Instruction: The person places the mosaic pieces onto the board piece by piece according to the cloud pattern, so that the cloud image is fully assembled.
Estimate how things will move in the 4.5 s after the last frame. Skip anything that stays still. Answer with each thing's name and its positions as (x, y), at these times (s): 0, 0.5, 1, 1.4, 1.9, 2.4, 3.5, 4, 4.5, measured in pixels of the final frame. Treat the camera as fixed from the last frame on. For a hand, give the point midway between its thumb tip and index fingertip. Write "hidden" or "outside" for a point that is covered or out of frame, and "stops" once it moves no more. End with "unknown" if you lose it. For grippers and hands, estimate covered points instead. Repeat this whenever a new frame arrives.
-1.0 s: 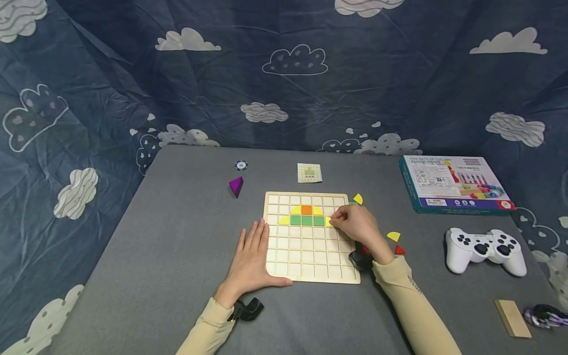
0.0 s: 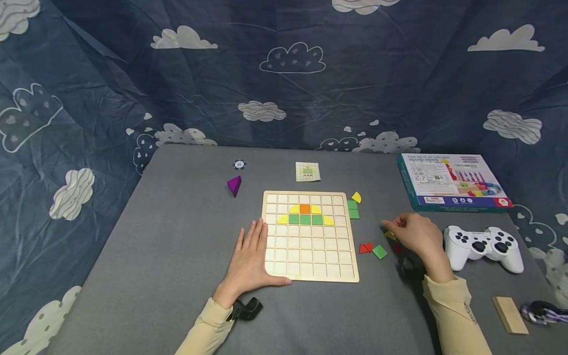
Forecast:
yellow quarter-circle tile: (390, 235) (391, 230) (382, 229) (350, 221) (301, 222) (283, 227) hidden (283, 229) (283, 229)
right hand: (394, 228) (398, 236) (388, 229) (358, 221) (311, 224) (292, 227) (291, 230) (329, 216) (363, 212)

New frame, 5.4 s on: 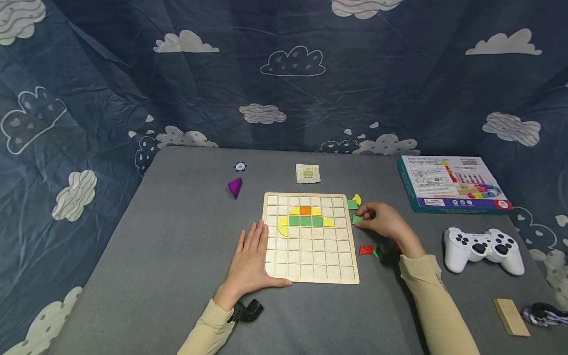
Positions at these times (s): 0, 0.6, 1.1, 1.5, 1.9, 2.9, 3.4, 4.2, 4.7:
green square tile: (357, 220) (353, 217) (307, 229) (294, 232) stops
green square tile: (352, 205) (352, 205) (352, 205) (352, 205) (352, 205) (352, 203) (352, 203) (338, 215) (309, 230)
right hand: (365, 220) (362, 218) (319, 225) (304, 229) (304, 228) (354, 202) (358, 202) (349, 216) (320, 228)

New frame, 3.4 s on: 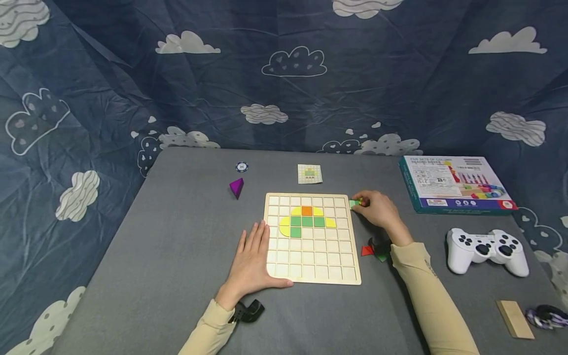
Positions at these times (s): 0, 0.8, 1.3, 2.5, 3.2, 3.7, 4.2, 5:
green square tile: (354, 203) (339, 215) (311, 231) stops
green square tile: (382, 257) (382, 257) (382, 257) (382, 257) (382, 254) (382, 252) (381, 247) (324, 232)
right hand: (360, 203) (350, 216) (322, 229) (318, 233) (380, 241) (388, 252) (388, 246) (336, 230)

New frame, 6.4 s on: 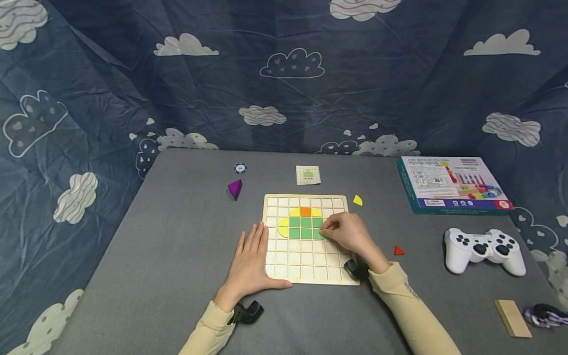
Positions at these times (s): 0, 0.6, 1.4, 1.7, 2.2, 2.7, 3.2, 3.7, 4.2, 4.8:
yellow quarter-circle tile: (358, 200) (357, 200) (357, 200) (360, 203) (354, 214) (333, 229) (329, 233) stops
right hand: (330, 231) (361, 200) (363, 199) (365, 204) (361, 210) (344, 226) (339, 229) (338, 231) (348, 227) (370, 240)

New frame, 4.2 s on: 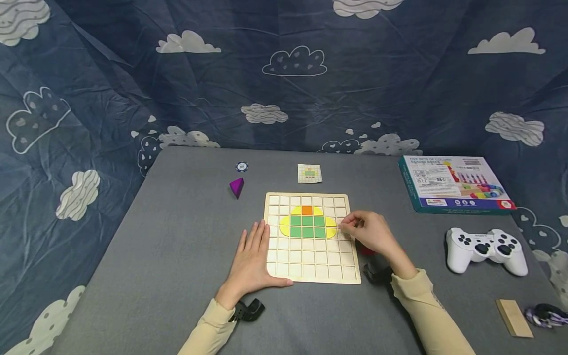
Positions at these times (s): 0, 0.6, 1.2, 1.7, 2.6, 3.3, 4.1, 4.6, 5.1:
red triangle tile: (363, 250) (363, 250) (363, 249) (362, 249) (303, 242) (297, 246) stops
right hand: (350, 225) (372, 239) (370, 249) (371, 248) (312, 242) (304, 241) (327, 244) (374, 243) (378, 252)

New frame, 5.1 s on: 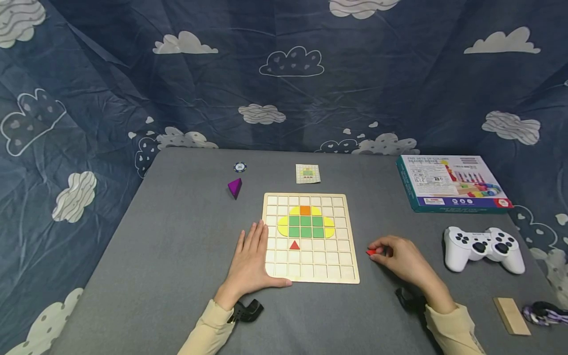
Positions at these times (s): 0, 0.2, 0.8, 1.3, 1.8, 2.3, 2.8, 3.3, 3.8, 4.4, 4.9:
red triangle tile: (372, 251) (370, 250) (373, 253) (372, 252) (336, 237) (309, 243) stops
right hand: (376, 251) (376, 250) (379, 253) (377, 251) (342, 239) (316, 243) (313, 244) (316, 243) (341, 241) (396, 237) (401, 250)

